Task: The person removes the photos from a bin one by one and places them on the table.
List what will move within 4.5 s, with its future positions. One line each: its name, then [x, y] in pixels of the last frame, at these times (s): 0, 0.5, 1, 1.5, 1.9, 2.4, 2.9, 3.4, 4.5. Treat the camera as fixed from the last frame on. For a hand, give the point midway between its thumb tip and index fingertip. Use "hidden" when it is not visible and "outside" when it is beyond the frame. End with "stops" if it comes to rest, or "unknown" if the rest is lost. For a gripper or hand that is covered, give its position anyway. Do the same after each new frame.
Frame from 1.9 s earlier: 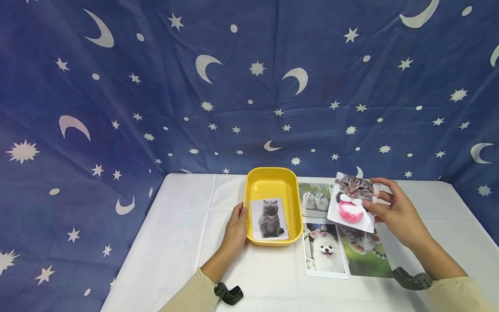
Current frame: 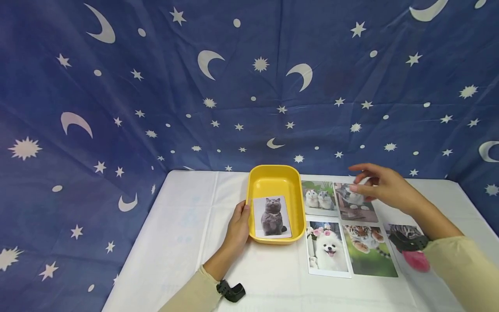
photo of gray cat on white background: [272, 217] [272, 217] [272, 217] [272, 219] [273, 219] [273, 219] [283, 200] [341, 191] [395, 199]
right hand: [348, 179] [272, 180] [258, 198] [262, 202] [262, 203] [269, 207] [291, 186] [352, 176] [403, 183]

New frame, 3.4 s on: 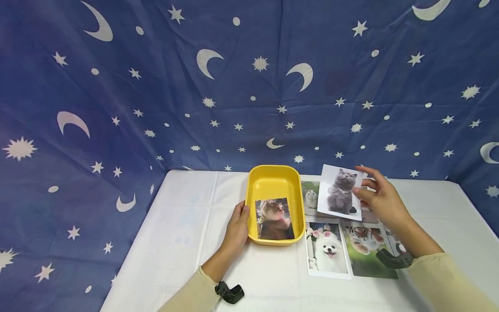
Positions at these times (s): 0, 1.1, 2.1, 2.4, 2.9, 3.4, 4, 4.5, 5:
photo of gray cat on white background: [342, 192] [396, 200] stops
dark photo of brown animal: [274, 218] [274, 218] [274, 218] [274, 218] [274, 218] [272, 220] [270, 217] [271, 219] [332, 190]
right hand: [352, 177] [404, 183] [340, 166] [289, 171] [257, 194] [263, 203] [268, 198] [272, 204] [337, 174]

